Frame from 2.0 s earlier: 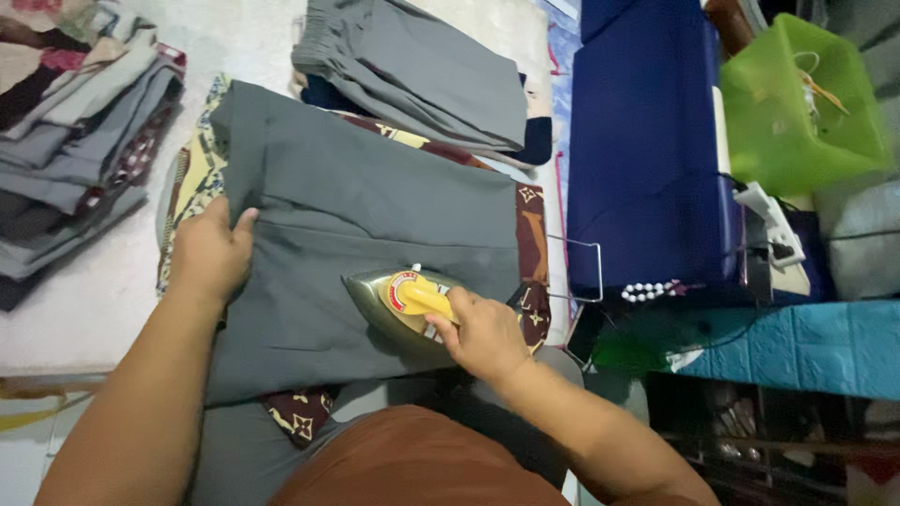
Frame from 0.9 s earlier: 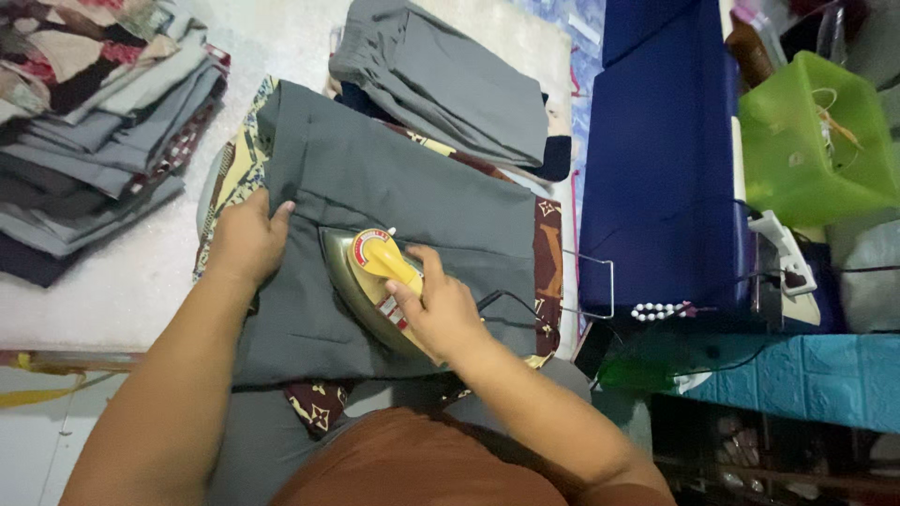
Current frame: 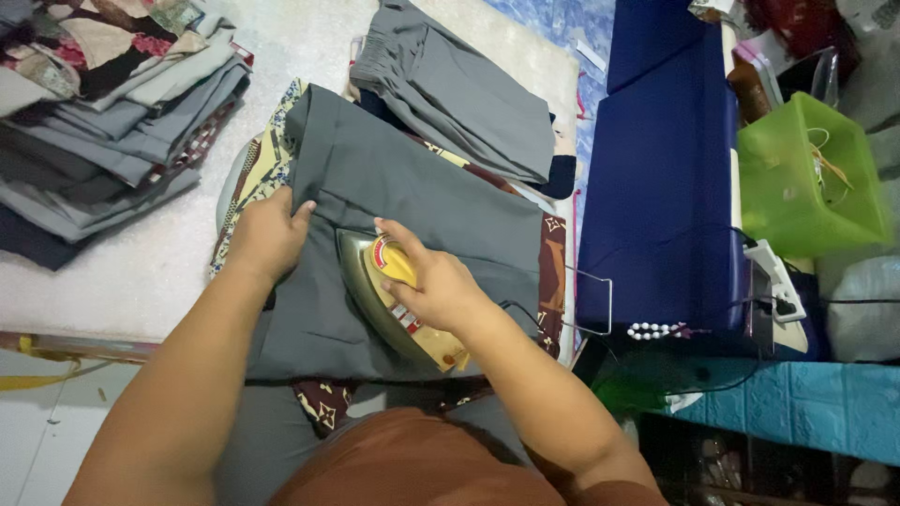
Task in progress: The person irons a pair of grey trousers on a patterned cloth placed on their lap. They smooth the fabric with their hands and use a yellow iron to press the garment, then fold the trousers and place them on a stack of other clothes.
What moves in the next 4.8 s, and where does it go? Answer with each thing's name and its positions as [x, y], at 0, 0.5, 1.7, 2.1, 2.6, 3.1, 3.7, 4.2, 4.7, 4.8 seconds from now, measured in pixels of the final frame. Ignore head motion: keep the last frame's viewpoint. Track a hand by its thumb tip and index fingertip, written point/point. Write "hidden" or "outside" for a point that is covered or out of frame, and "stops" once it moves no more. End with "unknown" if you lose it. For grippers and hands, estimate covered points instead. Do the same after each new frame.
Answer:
yellow clothes iron: [399, 302] [399, 296] [408, 303] [427, 310] [385, 290] [409, 297] [503, 316] [489, 263] [465, 228] [491, 254]
left hand: [312, 206]/[288, 215] [309, 204]/[285, 212] [306, 205]/[280, 214] [304, 203]/[279, 214] [300, 204]/[276, 214] [301, 205]/[277, 217] [323, 197]/[277, 196] [307, 173]/[278, 160] stops
right hand: [389, 287]/[384, 224] [388, 283]/[410, 231] [391, 297]/[421, 280] [421, 310]/[448, 290] [371, 283]/[405, 269] [393, 290]/[425, 278] [491, 328]/[502, 296] [498, 244]/[495, 241] [463, 189]/[470, 183] [494, 225]/[499, 222]

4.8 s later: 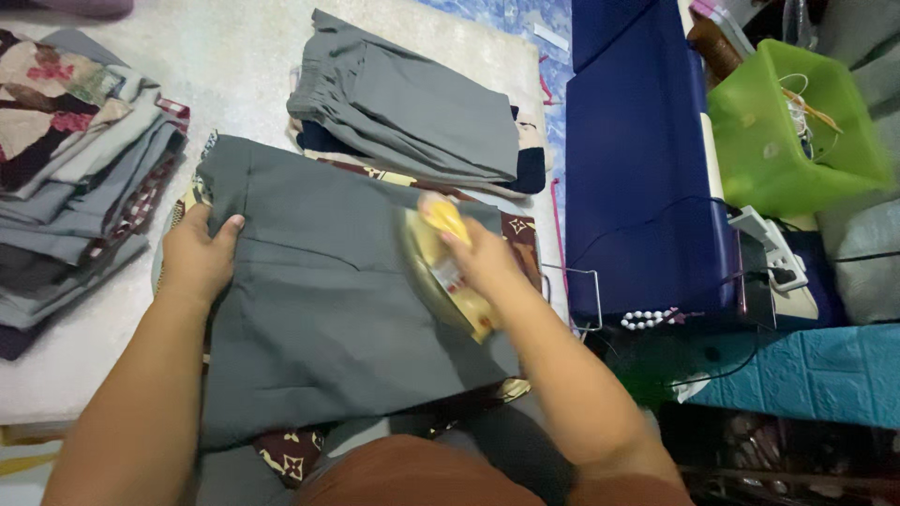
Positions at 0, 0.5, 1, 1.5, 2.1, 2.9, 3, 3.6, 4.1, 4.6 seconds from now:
yellow clothes iron: [450, 267] [432, 218] [468, 262] [456, 239] [447, 220] [430, 223] [424, 209] [441, 257] [397, 218] [379, 204]
left hand: [239, 221]/[213, 210] [242, 222]/[215, 215] [240, 219]/[212, 213] [240, 218]/[210, 206] [243, 212]/[208, 198] [351, 234]/[318, 181] [348, 236]/[317, 182] [282, 208]/[266, 169] [280, 210]/[264, 171] [277, 209]/[259, 167]
right hand: [445, 238]/[455, 232] [437, 174]/[456, 175] [476, 228]/[493, 227] [462, 201]/[478, 198] [458, 181]/[473, 186] [434, 185]/[448, 189] [429, 167]/[445, 167] [438, 233]/[457, 232] [390, 193]/[409, 194] [370, 186]/[400, 181]

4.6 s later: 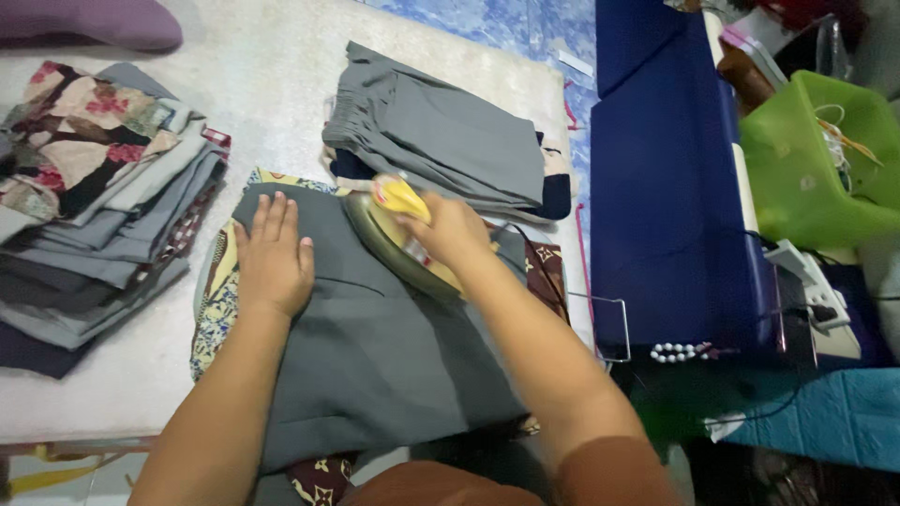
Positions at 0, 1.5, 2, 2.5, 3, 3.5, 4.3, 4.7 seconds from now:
yellow clothes iron: [405, 238] [460, 275] [450, 246] [487, 318] [479, 267] [479, 317] [481, 347] [425, 248]
left hand: [306, 241]/[289, 201] [311, 241]/[285, 200] [313, 240]/[287, 200] [313, 239]/[286, 197] [315, 238]/[289, 196] [384, 298]/[357, 239] [374, 337]/[344, 252] [373, 336]/[347, 250]
right hand: [396, 221]/[425, 214] [443, 259]/[472, 251] [450, 201]/[469, 195] [495, 292]/[491, 274] [486, 231]/[486, 217] [484, 289]/[490, 263] [480, 325]/[478, 292] [417, 211]/[423, 209]

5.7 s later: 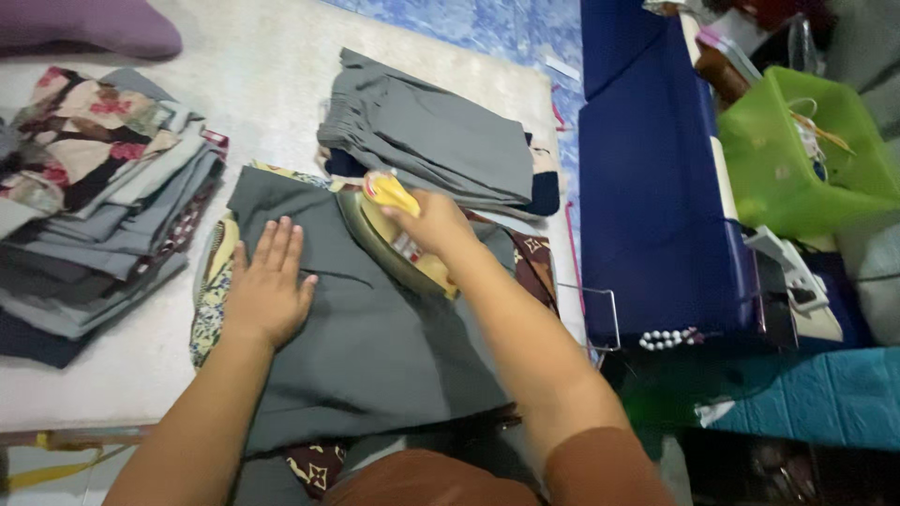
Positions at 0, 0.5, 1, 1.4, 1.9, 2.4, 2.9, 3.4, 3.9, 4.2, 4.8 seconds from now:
yellow clothes iron: [398, 238] [416, 257] [361, 210] [404, 250] [365, 213] [404, 233] [429, 247] [378, 219] [502, 285] stops
left hand: [312, 278]/[294, 227] [309, 279]/[293, 228] [290, 249]/[270, 204] [289, 251]/[271, 205] [288, 249]/[270, 203] [288, 252]/[270, 207] [289, 253]/[271, 207] [289, 252]/[271, 205] [345, 234]/[326, 194] [427, 264]/[416, 216] [426, 264]/[415, 217]
right hand: [381, 210]/[403, 206] [403, 246]/[419, 223] [346, 194]/[372, 187] [394, 240]/[418, 229] [351, 197]/[378, 195] [395, 219]/[419, 216] [417, 233]/[443, 231] [368, 202]/[393, 200] [506, 257]/[523, 256] [504, 249]/[522, 250] [502, 245]/[516, 254]

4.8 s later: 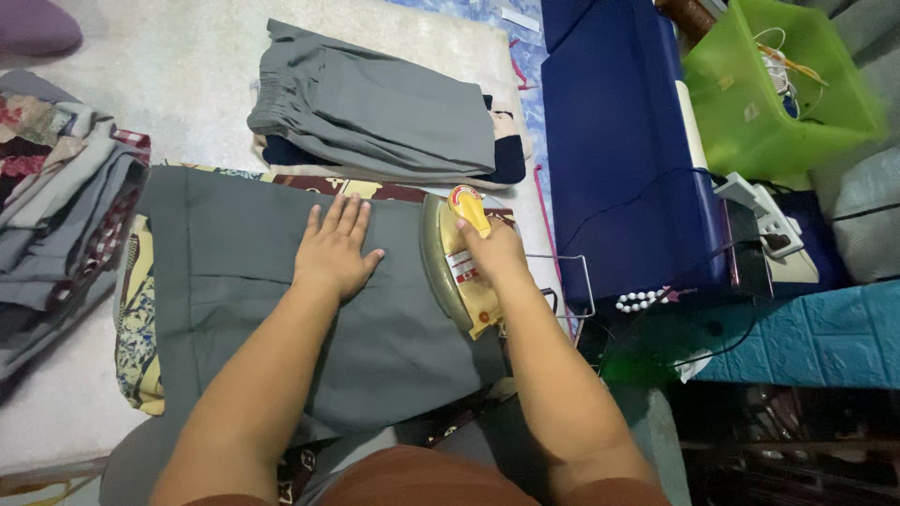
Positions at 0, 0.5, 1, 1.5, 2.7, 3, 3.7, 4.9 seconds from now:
yellow clothes iron: [463, 261] [386, 236] [383, 236] [460, 258] [414, 262] [405, 260] [427, 283] [456, 242]
left hand: [381, 251]/[364, 201] [248, 246]/[210, 202] [235, 249]/[198, 203] [371, 244]/[347, 195] [345, 284]/[296, 199] [330, 291]/[274, 200] [314, 298]/[253, 197] [379, 266]/[350, 206]
right hand: [459, 222]/[477, 229] [376, 201]/[388, 221] [363, 201]/[385, 215] [460, 216]/[465, 226] [404, 229]/[418, 244] [392, 229]/[408, 243] [414, 263]/[432, 272] [464, 196]/[461, 195]

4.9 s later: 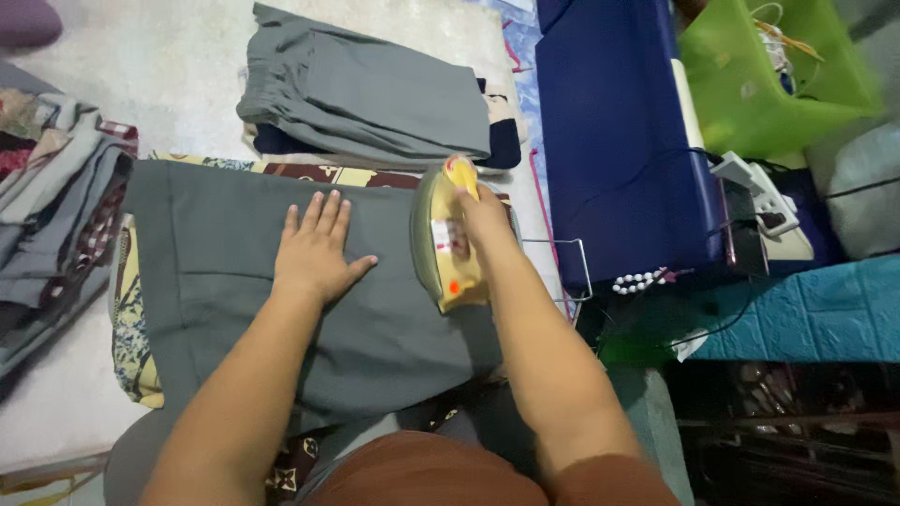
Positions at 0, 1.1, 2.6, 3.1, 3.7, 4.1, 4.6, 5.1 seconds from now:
yellow clothes iron: [450, 235] [432, 295] [426, 308] [339, 267] [347, 300] [318, 293] [316, 300] [292, 245]
dark grey trousers: [311, 295] [311, 295] [308, 312] [296, 314] [309, 307] [299, 305] [303, 309] [301, 316]
left hand: [373, 261]/[342, 200] [312, 241]/[288, 192] [200, 271]/[144, 263] [175, 263]/[162, 263] [174, 252]/[165, 257] [171, 251]/[164, 260] [179, 243]/[160, 245] [193, 216]/[141, 210]
right hand: [457, 188]/[454, 187] [430, 266]/[431, 246] [423, 290]/[414, 274] [326, 243]/[324, 230] [334, 292]/[332, 272] [299, 278]/[302, 246] [296, 278]/[301, 252] [278, 204]/[299, 205]

